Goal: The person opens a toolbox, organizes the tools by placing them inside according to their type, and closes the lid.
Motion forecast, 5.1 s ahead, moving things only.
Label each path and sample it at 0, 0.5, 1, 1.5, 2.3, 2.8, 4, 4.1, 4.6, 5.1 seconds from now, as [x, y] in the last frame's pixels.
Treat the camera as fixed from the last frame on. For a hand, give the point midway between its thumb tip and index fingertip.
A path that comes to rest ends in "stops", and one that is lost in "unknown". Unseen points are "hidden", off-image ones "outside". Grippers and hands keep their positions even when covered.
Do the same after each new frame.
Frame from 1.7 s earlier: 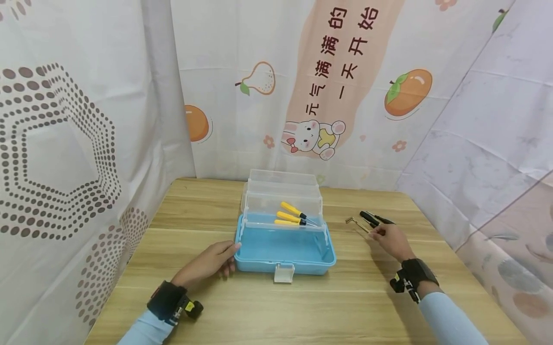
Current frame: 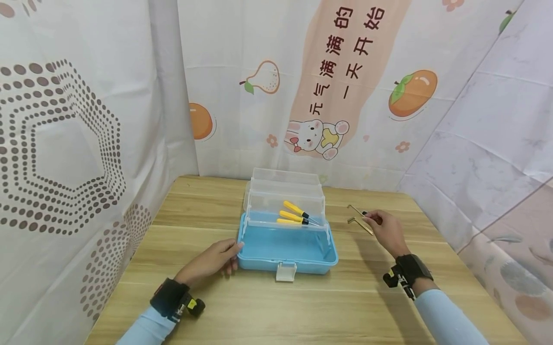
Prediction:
small metal hex key: [357, 211] [355, 208] [351, 204] [344, 202] [336, 198] [331, 196] [317, 191] [315, 189] [310, 188] [306, 190]
right hand: [371, 219] [369, 216] [364, 213] [359, 210] [350, 206] [345, 204] [333, 198] [331, 197] [325, 194] [321, 194]

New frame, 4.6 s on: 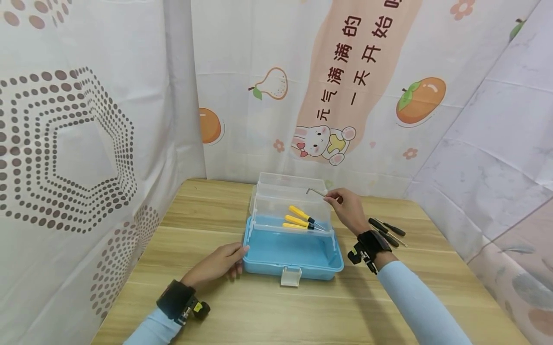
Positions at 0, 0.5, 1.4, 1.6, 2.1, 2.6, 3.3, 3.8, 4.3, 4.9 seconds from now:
long metal hex key: [369, 232] [369, 232] [369, 232] [369, 232] [369, 232] [366, 234] [368, 233] [367, 233] [366, 228] [368, 220]
right hand: [332, 199] [327, 199] [348, 201] [367, 221] [383, 246] [383, 248] [382, 241] [381, 241] [383, 235] [384, 229]

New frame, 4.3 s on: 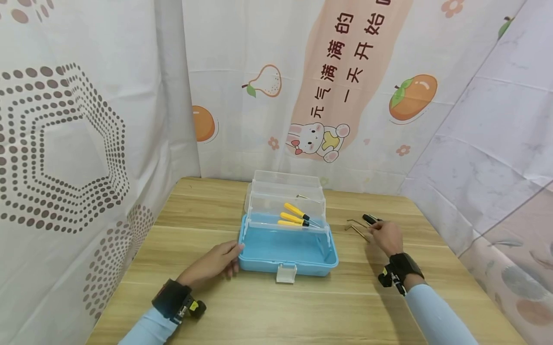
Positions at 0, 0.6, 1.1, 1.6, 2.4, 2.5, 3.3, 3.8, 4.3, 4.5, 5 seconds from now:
long metal hex key: [360, 224] [362, 217] [357, 210] [355, 206] [348, 201] [346, 199] [338, 197] [333, 195] [328, 194] [326, 194] [321, 192]
right hand: [376, 231] [378, 225] [373, 218] [371, 214] [363, 207] [362, 207] [353, 204] [349, 202] [343, 201] [341, 200] [336, 199]

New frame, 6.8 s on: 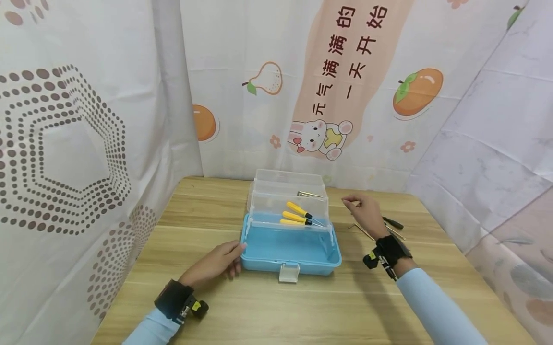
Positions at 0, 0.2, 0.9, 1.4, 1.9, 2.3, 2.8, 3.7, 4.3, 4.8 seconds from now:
medium metal hex key: [361, 230] [361, 230] [361, 232] [370, 230] [368, 236] [368, 233] [367, 229] [367, 219] [361, 212] [355, 204]
right hand: [349, 203] [369, 226] [378, 245] [380, 240] [386, 245] [382, 242] [383, 238] [379, 227] [375, 218] [369, 210]

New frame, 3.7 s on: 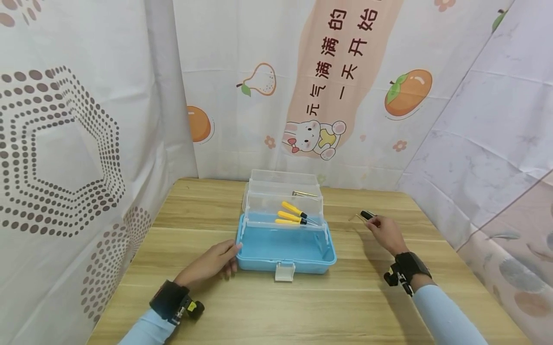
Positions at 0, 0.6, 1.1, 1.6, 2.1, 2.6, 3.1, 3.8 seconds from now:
medium metal hex key: [360, 218] [355, 210] [349, 202] [343, 196] [336, 190] [327, 187] [315, 186] [303, 186]
right hand: [373, 225] [369, 217] [363, 209] [356, 203] [349, 198] [340, 194] [328, 192] [316, 191]

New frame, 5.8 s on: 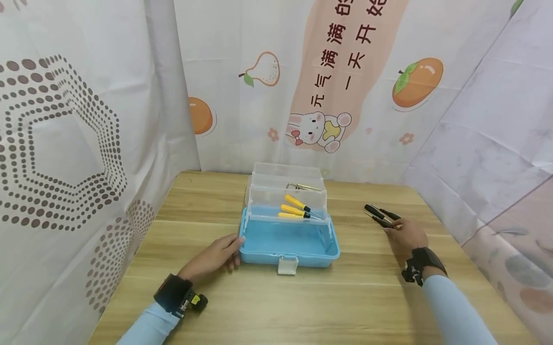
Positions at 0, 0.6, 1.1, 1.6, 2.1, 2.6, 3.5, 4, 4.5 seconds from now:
small black screwdriver: [383, 223] [381, 224] [382, 220] [381, 217] [376, 211] [369, 206] [364, 200] [361, 197] [359, 197]
right hand: [397, 231] [395, 231] [395, 228] [394, 223] [389, 216] [382, 211] [376, 207] [373, 205] [371, 203]

